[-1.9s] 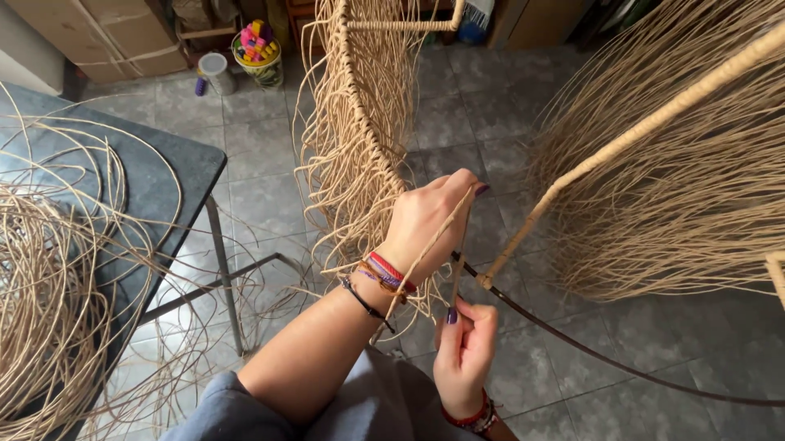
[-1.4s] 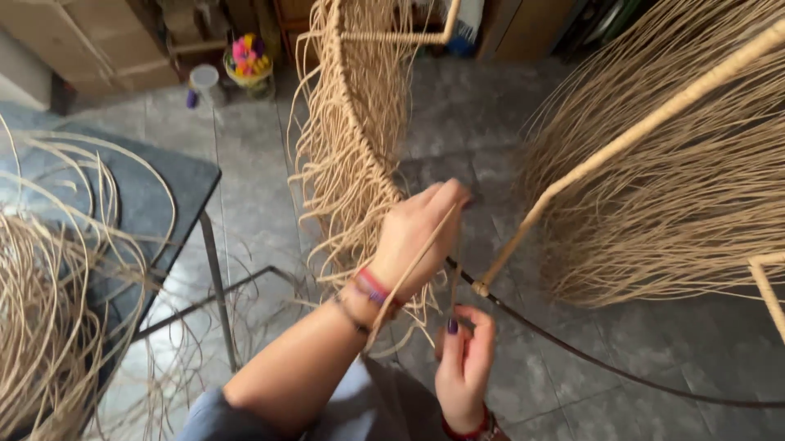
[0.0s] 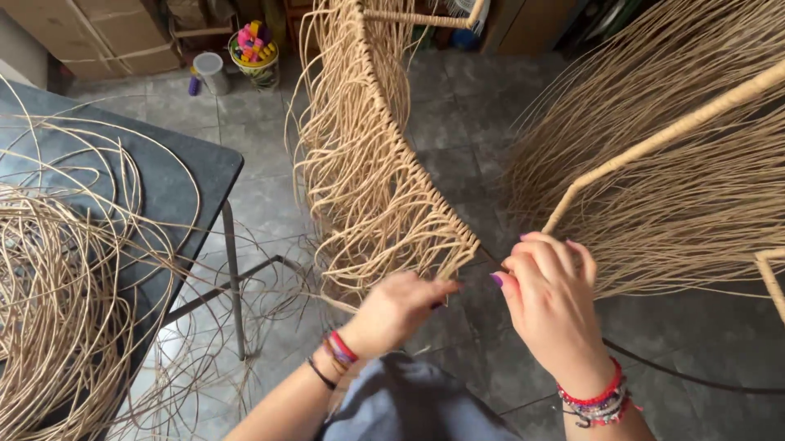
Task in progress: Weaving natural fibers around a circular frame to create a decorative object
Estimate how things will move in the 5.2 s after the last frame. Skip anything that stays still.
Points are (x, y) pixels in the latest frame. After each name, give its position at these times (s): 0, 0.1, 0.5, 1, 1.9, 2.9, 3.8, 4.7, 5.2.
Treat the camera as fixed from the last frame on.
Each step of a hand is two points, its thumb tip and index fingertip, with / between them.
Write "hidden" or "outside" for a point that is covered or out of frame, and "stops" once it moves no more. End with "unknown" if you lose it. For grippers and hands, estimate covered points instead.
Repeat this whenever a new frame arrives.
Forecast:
tan fiber strand: (451, 269) (458, 266) (479, 258) hidden hidden hidden hidden hidden hidden
tan fiber strand: hidden hidden hidden hidden hidden outside outside (97, 430) outside
left hand: (440, 302)/(456, 287) (442, 301)/(465, 276) (460, 320)/(487, 284) (213, 369)/(222, 354) outside outside outside outside/(193, 411) outside
right hand: (497, 275)/(505, 272) (506, 269)/(512, 267) (507, 287)/(508, 262) (260, 374)/(231, 353) outside outside (160, 308)/(153, 319) (221, 426)/(202, 410) outside

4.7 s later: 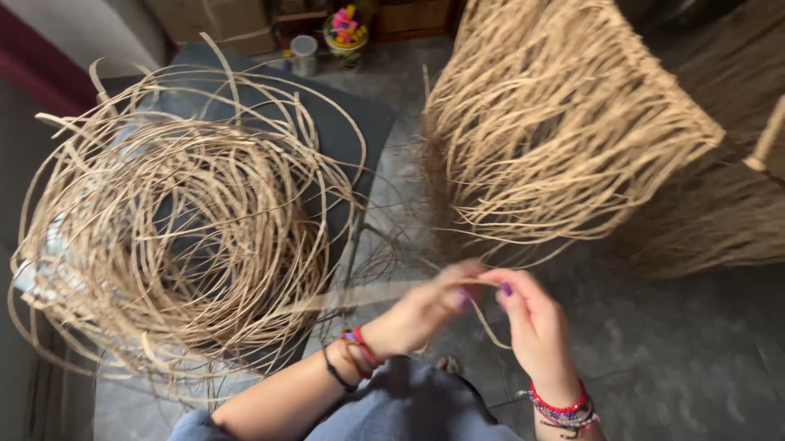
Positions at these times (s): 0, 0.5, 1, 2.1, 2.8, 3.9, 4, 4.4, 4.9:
tan fiber strand: (405, 289) (454, 265) (662, 287) (678, 302) (669, 279) (681, 274) (676, 315) (681, 282) (660, 282)
left hand: (460, 300)/(482, 277) (521, 276)/(537, 288) (611, 383)/(630, 371) (668, 283)/(676, 293) (721, 254)/(734, 293) (572, 231)/(562, 233) (611, 296)/(623, 237) (581, 243)/(572, 242) (587, 253)/(578, 253)
right hand: (509, 289)/(483, 280) (575, 355)/(563, 364) (655, 336)/(624, 343) (682, 349)/(663, 353) (672, 319)/(646, 329) (765, 357)/(745, 352) (727, 344)/(704, 340) (763, 345)/(750, 339) (725, 317)/(709, 316)

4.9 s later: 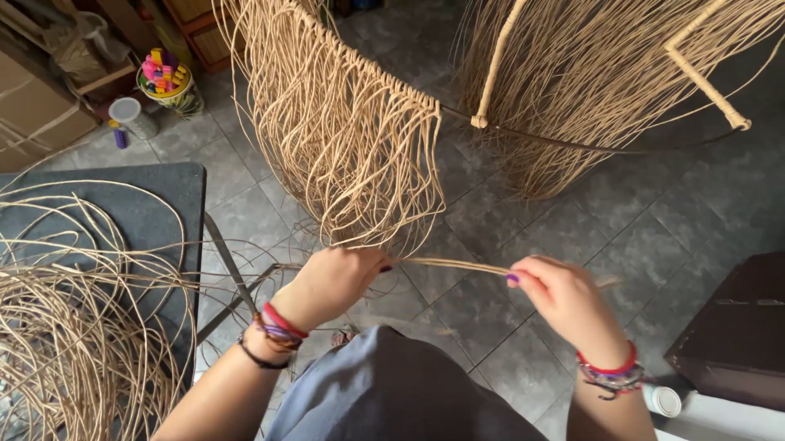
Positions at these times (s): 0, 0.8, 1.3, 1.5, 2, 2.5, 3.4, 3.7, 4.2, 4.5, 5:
tan fiber strand: (456, 263) (423, 252) (405, 222) (411, 215) (458, 188) (440, 114) (435, 91) (420, 162) (438, 141) (440, 145) (429, 143)
left hand: (383, 264)/(381, 264) (402, 265)/(413, 253) (340, 201)/(354, 200) (344, 191)/(352, 190) (416, 227)/(407, 165) (460, 163)/(441, 116) (449, 112)/(440, 118) (397, 68)/(415, 79) (316, 123)/(302, 125) (414, 108)/(421, 101) (348, 113)/(366, 117)
right hand: (518, 275)/(508, 278) (428, 259)/(427, 262) (450, 247)/(448, 262) (458, 240)/(457, 251) (523, 177)/(494, 170) (452, 100)/(448, 105) (463, 156)/(469, 152) (456, 165)/(450, 164) (447, 168)/(442, 177) (435, 170)/(432, 173) (424, 166)/(422, 167)

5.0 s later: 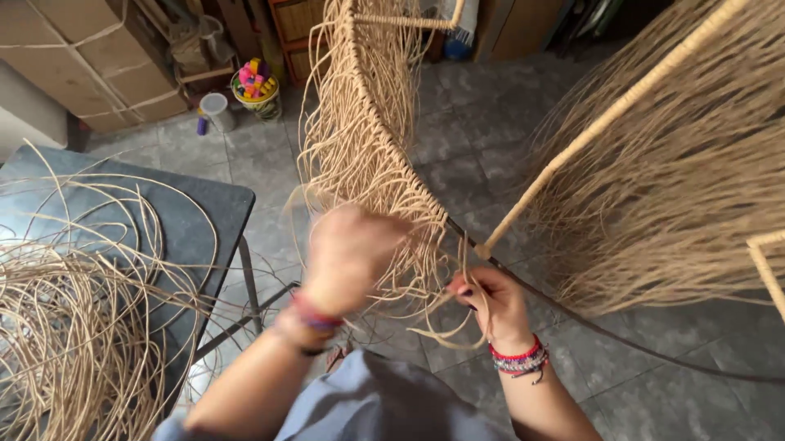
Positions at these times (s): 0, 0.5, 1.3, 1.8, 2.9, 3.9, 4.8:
tan fiber strand: (466, 276) (465, 271) (460, 272) (446, 236) (431, 196) (411, 232) hidden
left hand: (388, 235)/(406, 240) (405, 250)/(420, 240) (319, 239)/(321, 218) (441, 219)/(462, 213) (448, 140)/(446, 148) (368, 246)/(384, 266) (314, 360)/(323, 343)
right hand: (456, 287)/(454, 284) (455, 288)/(455, 288) (462, 281)/(458, 282) (437, 252)/(438, 236) (433, 271)/(436, 268) (450, 249)/(450, 227) (317, 368)/(302, 343)

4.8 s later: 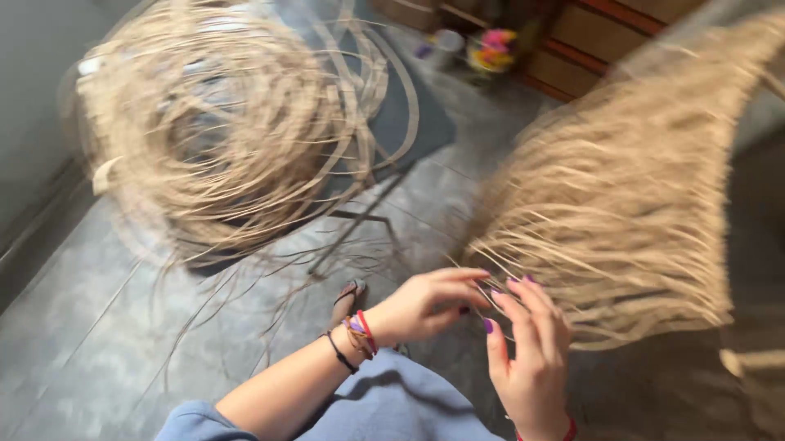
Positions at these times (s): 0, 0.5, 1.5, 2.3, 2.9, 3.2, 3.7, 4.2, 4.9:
tan fiber strand: hidden hidden (204, 108) (293, 133) (270, 122) (267, 118) (236, 130) (145, 133) (171, 108)
left hand: (464, 310)/(487, 306) (260, 194)/(271, 180) (232, 86)/(232, 78) (243, 119)/(259, 134) (240, 124)/(259, 111) (226, 119)/(230, 104) (200, 128)/(201, 120) (88, 121)/(112, 118) (147, 116)/(178, 125)
right hand: (493, 323)/(497, 295) (300, 202)/(284, 173) (221, 141)/(246, 151) (331, 123)/(326, 141) (334, 127)/(319, 121) (349, 140)/(328, 128) (286, 133)/(261, 122) (198, 135)/(181, 134) (219, 91)/(194, 85)

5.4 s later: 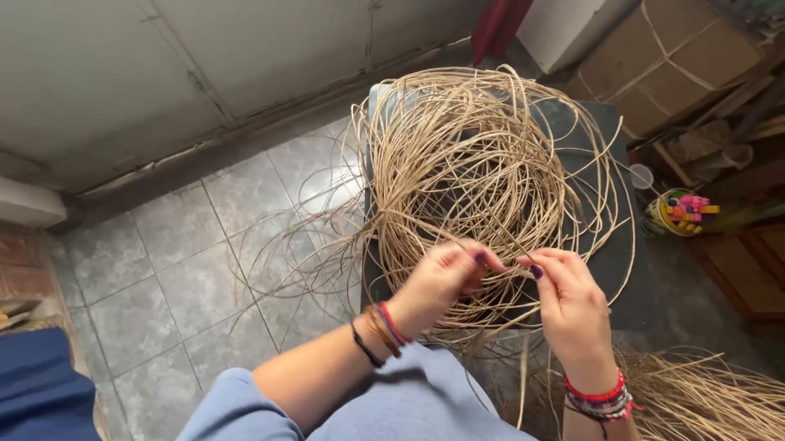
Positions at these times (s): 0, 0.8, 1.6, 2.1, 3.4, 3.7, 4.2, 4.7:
tan fiber strand: (505, 265) (502, 259) (548, 301) (589, 429) outside outside outside outside
left hand: (481, 251)/(500, 272) (467, 223)/(484, 243) (518, 239)/(525, 259) (612, 416)/(592, 440) outside outside outside outside
right hand: (542, 272)/(521, 259) (558, 290)/(537, 269) (594, 369)/(571, 355) outside outside outside outside outside

